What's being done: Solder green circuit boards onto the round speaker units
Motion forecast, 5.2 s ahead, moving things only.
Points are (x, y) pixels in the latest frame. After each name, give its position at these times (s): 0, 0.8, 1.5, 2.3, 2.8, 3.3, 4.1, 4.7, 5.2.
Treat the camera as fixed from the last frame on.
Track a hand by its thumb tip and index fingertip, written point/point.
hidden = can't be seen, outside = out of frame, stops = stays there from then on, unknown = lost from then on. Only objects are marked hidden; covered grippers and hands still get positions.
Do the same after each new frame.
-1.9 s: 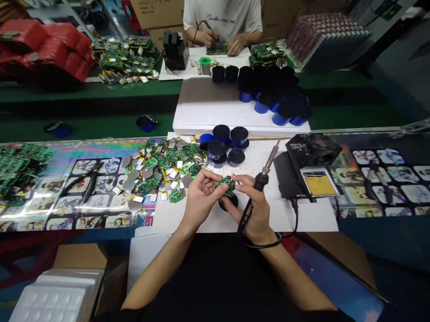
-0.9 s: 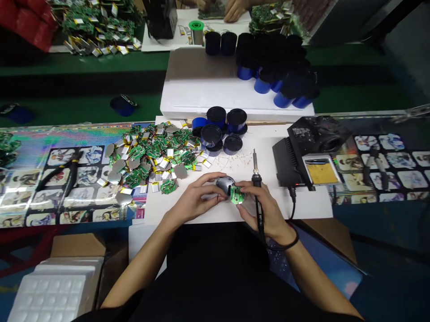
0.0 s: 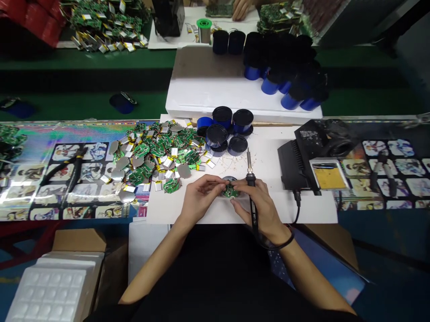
black soldering iron: (251, 180) (252, 170) (251, 171) (256, 170) (253, 172) (251, 182) (262, 203) (256, 205) (256, 202)
left hand: (226, 186)/(224, 183) (227, 190)/(227, 186) (226, 188)/(226, 191) (230, 193)/(229, 190) (230, 193)/(230, 193) stops
right hand: (234, 199)/(233, 189) (232, 190)/(239, 182) (230, 193)/(236, 187) (236, 190)/(241, 187) (236, 192)/(238, 189) (234, 201)/(232, 196) (263, 204)/(262, 198) (258, 208)/(255, 204) (258, 205)/(256, 201)

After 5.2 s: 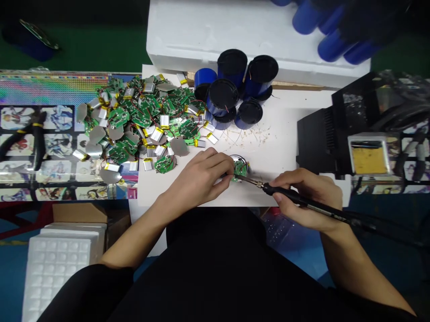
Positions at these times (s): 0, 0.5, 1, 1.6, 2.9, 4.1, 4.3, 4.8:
black soldering iron: (270, 189) (270, 185) (320, 185) (272, 164) (312, 197) (276, 204) (289, 206) (323, 151)
green circuit board with battery: (240, 168) (239, 167) (240, 170) (240, 172) (248, 170) stops
left hand: (231, 173)/(233, 177) (231, 173)/(233, 177) (230, 173)/(233, 177) (232, 176)/(231, 176) (240, 177)/(238, 178) stops
right hand: (272, 192)/(271, 187) (272, 185)/(275, 183) (316, 185)/(331, 178) (236, 181)/(244, 172) (316, 210)/(324, 195) (278, 210)/(280, 204) (291, 210)/(295, 202) (300, 169)/(315, 148)

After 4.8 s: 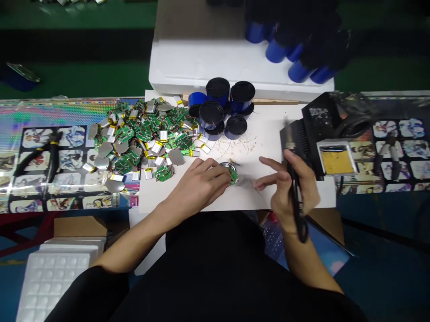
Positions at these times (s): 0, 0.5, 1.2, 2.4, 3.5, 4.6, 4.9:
black soldering iron: (291, 156) (265, 123) (258, 170) (288, 160) (260, 163) (253, 156) (251, 159)
green circuit board with battery: (232, 175) (209, 176) (118, 62) (87, 62) stops
round blue and black speaker unit: (229, 173) (208, 177) (109, 72) (69, 68) stops
round blue and black speaker unit: (236, 126) (236, 127) (231, 169) (233, 167) (228, 171) (231, 167) (228, 167)
green circuit board with battery: hidden hidden hidden (248, 170) (237, 175) (233, 171) (229, 173)
left hand: (228, 182)/(229, 182) (206, 189)/(198, 183) (128, 87)/(129, 86) (224, 159)/(222, 167) (231, 176)/(232, 170) (226, 168)/(227, 169) (226, 169)/(224, 169)
right hand: (276, 171)/(284, 153) (242, 139)/(238, 129) (238, 184)/(236, 181) (244, 184)/(261, 169) (239, 183)/(238, 171) (235, 179)/(233, 169) (231, 181)/(231, 172)

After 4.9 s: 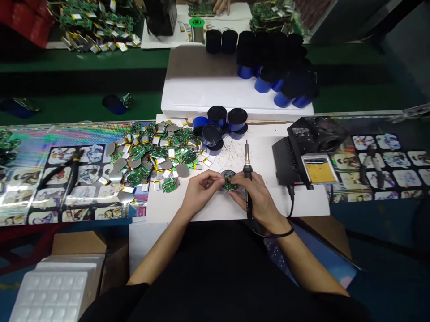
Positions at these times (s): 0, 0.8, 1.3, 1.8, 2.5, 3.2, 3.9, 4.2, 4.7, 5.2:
black soldering iron: (247, 171) (256, 159) (253, 160) (253, 160) (257, 167) (277, 181) (257, 189) (255, 188) (256, 188) (259, 188)
right hand: (231, 191)/(231, 183) (233, 179)/(243, 173) (232, 179)/(242, 175) (232, 178)/(242, 175) (240, 188)/(243, 185) (281, 181)/(282, 177) (260, 190)/(260, 187) (258, 189)/(257, 187) (257, 188)/(258, 186) (261, 186)/(262, 184)

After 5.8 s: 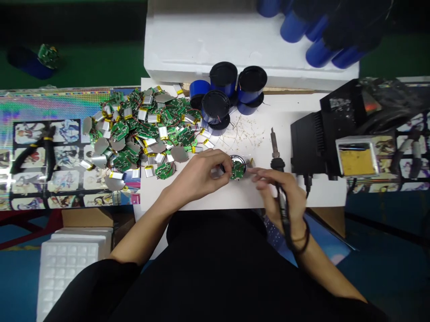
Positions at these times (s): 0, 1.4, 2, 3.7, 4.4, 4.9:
black soldering iron: (277, 165) (282, 203) (267, 199) (295, 175) (288, 109) (283, 62)
left hand: (226, 173)/(230, 177) (235, 172)/(236, 174) (236, 173)/(235, 175) unknown
right hand: (256, 185)/(258, 172) (283, 207)/(287, 197) (269, 204)/(273, 201) (287, 189)/(305, 178) unknown

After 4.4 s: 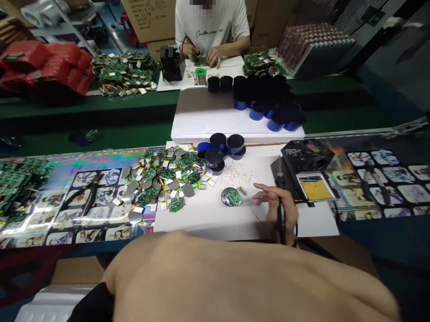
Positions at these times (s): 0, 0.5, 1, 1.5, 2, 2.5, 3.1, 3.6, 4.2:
black soldering iron: (258, 158) (250, 134) (260, 184) (246, 196) (248, 192) (247, 175) (262, 192) (249, 199) (260, 191)
round blue and black speaker unit: (230, 197) (230, 197) (159, 152) (137, 134) stops
green circuit board with battery: (233, 197) (233, 197) (156, 151) (141, 133) (131, 136) stops
round blue and black speaker unit: (235, 143) (234, 144) (236, 195) (228, 207) (228, 207) (227, 207) (227, 207) (229, 206) (225, 205)
green circuit board with battery: hidden hidden hidden hidden hidden (204, 182) (241, 207) (230, 210) (228, 207)

